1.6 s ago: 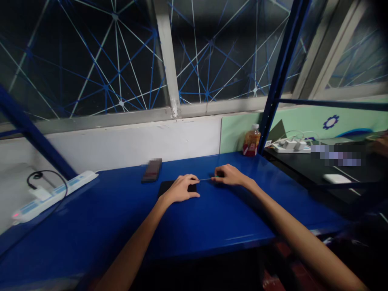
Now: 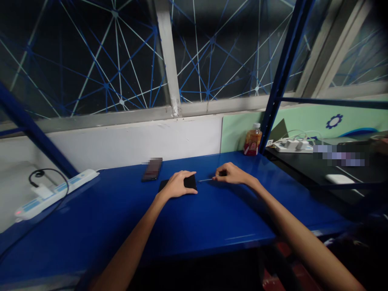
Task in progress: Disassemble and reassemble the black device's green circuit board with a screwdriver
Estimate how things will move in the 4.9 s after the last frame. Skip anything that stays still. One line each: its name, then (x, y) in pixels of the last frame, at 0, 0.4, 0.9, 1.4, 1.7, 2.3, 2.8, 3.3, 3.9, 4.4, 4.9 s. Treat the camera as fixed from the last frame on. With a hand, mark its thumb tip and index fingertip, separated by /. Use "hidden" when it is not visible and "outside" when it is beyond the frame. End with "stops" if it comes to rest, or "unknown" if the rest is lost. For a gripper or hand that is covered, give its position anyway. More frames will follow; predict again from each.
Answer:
right hand: (215, 179)/(218, 181) (213, 180)/(216, 183) (212, 181)/(216, 184) (213, 181)/(217, 184) (214, 189)/(218, 185) (213, 183)/(219, 186) (214, 192)/(218, 185) (214, 188)/(219, 185) (215, 187)/(217, 185) (214, 190)/(215, 184) (212, 186)/(217, 186)

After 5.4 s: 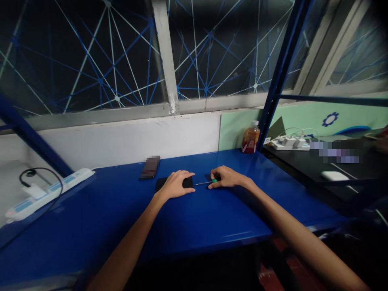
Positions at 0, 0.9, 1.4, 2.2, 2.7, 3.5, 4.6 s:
right hand: (210, 188)/(215, 183) (213, 189)/(214, 182) (212, 185)/(219, 185) (212, 186)/(221, 186) (208, 180)/(217, 187) (208, 179)/(217, 183) (210, 186)/(216, 184)

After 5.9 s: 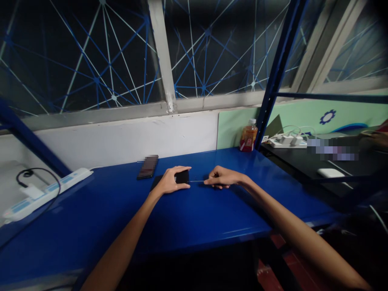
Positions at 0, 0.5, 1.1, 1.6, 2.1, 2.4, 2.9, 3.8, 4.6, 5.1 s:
green and black screwdriver: (209, 181) (210, 174) stops
right hand: (206, 183)/(217, 187) (207, 178)/(217, 181) (209, 173)/(213, 178) (208, 174)/(216, 183) (209, 181)/(213, 173) (208, 177)/(213, 175) (209, 172)/(217, 183) (210, 177)/(213, 178) (208, 180)/(213, 176) (208, 182)/(214, 177)

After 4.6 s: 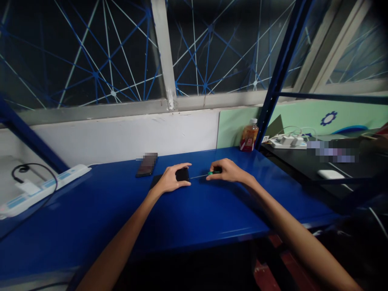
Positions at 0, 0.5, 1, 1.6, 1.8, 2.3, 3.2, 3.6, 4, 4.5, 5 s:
left hand: (191, 183)/(192, 166) (191, 183)/(192, 165) (192, 186)/(194, 169) (193, 187)/(194, 170) (193, 187)/(194, 172) (191, 187)/(192, 183) (191, 187)/(192, 183) (190, 188)/(192, 184) (190, 188)/(193, 179) (192, 188)/(192, 183) (192, 187)/(191, 184)

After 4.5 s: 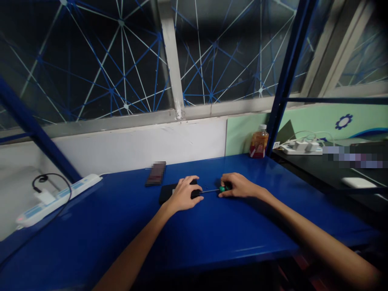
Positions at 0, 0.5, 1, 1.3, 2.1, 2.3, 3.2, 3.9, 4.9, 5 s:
green and black screwdriver: (222, 189) (221, 188) (221, 188) (222, 188) (228, 177) (229, 176) (228, 179) (226, 178) (235, 186) (235, 186)
black device base with green circuit board: (180, 192) (179, 192) (180, 193) (180, 193) (179, 193) (179, 192) (190, 189) (196, 185) stops
left hand: (203, 197)/(203, 193) (203, 197)/(203, 194) (203, 197)/(203, 194) (204, 197)/(203, 195) (201, 187)/(205, 178) (201, 196)/(201, 177) (208, 194)/(204, 180) (202, 194)/(201, 181) (198, 198)/(192, 186) (198, 199)/(193, 187)
right hand: (220, 196)/(224, 189) (220, 192)/(222, 190) (219, 193)/(223, 190) (220, 194)/(223, 188) (226, 183)/(229, 179) (227, 181)/(231, 178) (230, 182)/(230, 179) (225, 181)/(227, 178) (205, 202)/(200, 183) (205, 203)/(200, 183)

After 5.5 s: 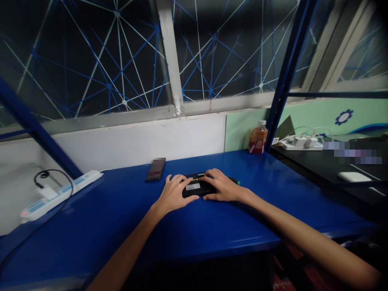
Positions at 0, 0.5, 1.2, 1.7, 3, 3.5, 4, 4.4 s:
green and black screwdriver: (232, 180) (232, 180) (232, 180) (232, 180) (222, 174) (223, 170) (219, 154) (214, 153)
black device base with green circuit board: (198, 187) (198, 188) (198, 193) (196, 189) (197, 199) stops
left hand: (197, 197)/(193, 181) (197, 197)/(189, 182) (194, 207)/(186, 187) (189, 205)/(190, 188) (187, 185)/(189, 185) (183, 185)/(183, 184) stops
right hand: (205, 199)/(200, 181) (206, 202)/(204, 180) (209, 210)/(206, 186) (203, 196)/(205, 180) (217, 172)/(224, 173) (225, 175)/(229, 174) (217, 155)/(219, 154) (212, 148)/(214, 151)

